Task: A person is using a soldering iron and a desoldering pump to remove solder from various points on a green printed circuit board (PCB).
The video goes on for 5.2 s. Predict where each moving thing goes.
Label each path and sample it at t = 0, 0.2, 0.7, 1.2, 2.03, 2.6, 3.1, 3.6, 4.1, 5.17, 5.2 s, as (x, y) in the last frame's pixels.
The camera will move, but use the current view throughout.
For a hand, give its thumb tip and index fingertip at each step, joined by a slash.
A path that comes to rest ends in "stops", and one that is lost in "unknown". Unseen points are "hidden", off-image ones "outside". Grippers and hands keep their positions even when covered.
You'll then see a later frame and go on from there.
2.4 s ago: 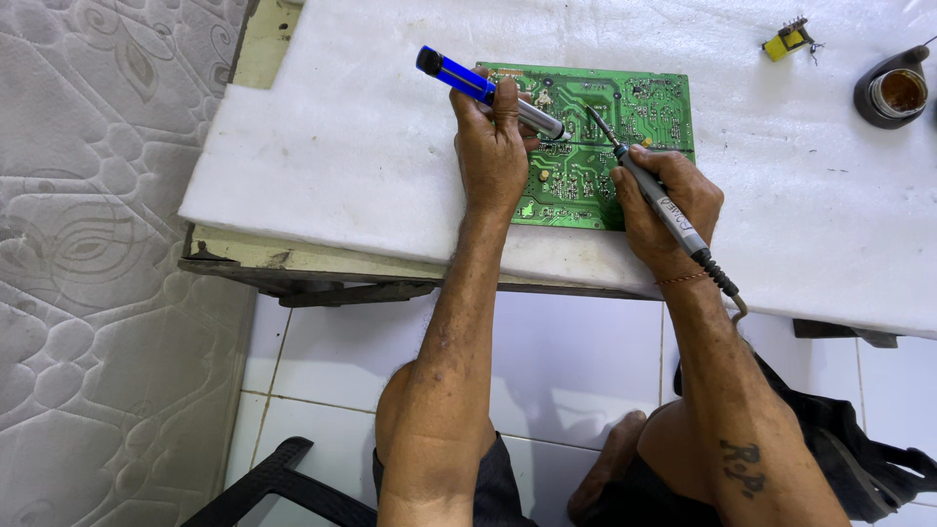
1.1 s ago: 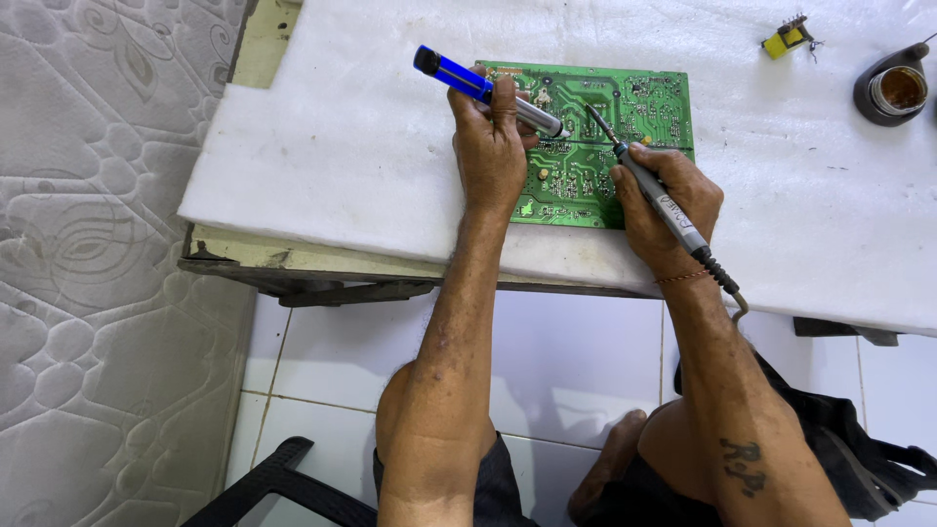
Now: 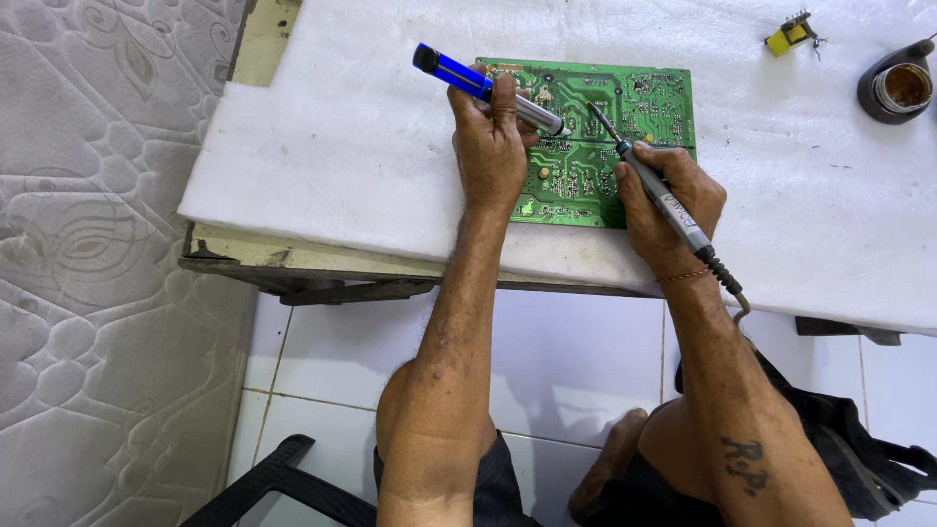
grey corded soldering iron: (656, 189) (659, 187) (657, 188) (653, 190) (697, 164) (684, 171) (685, 172) (683, 176) stops
right hand: (622, 165)/(635, 152) (625, 163)/(638, 150) (623, 165)/(636, 151) (618, 166)/(631, 154) (649, 135)/(656, 140) (644, 141)/(650, 145) (647, 141)/(652, 146) (647, 144)/(649, 149) (647, 143)/(652, 150) (654, 150)/(656, 156) (652, 150)/(655, 155)

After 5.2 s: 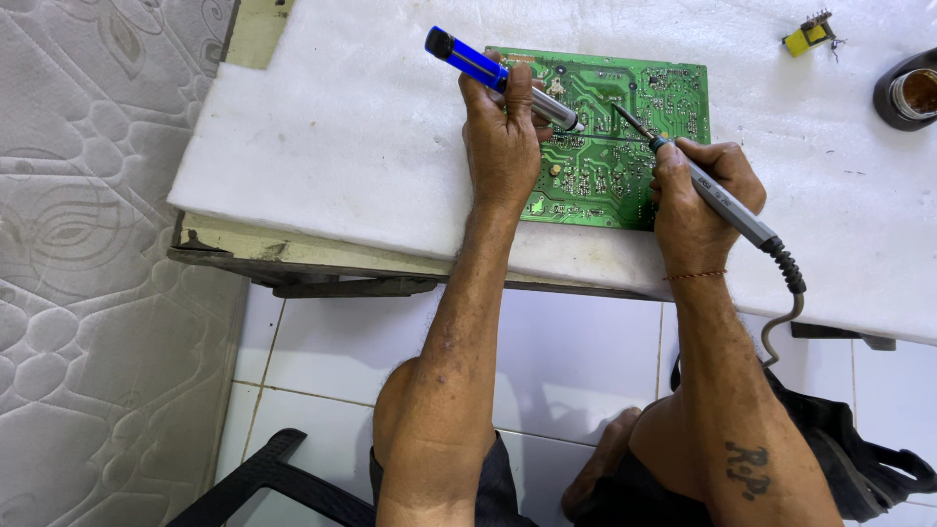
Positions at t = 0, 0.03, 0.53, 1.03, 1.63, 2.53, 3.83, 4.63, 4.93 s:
grey corded soldering iron: (701, 183) (701, 181) (689, 177) (681, 180) (678, 184) (666, 190) stops
right hand: (669, 147)/(672, 154) (668, 147)/(670, 153) (654, 144)/(660, 145) (649, 150)/(659, 148) (644, 154)/(656, 151) (631, 161)/(644, 153) (641, 158)/(655, 153) stops

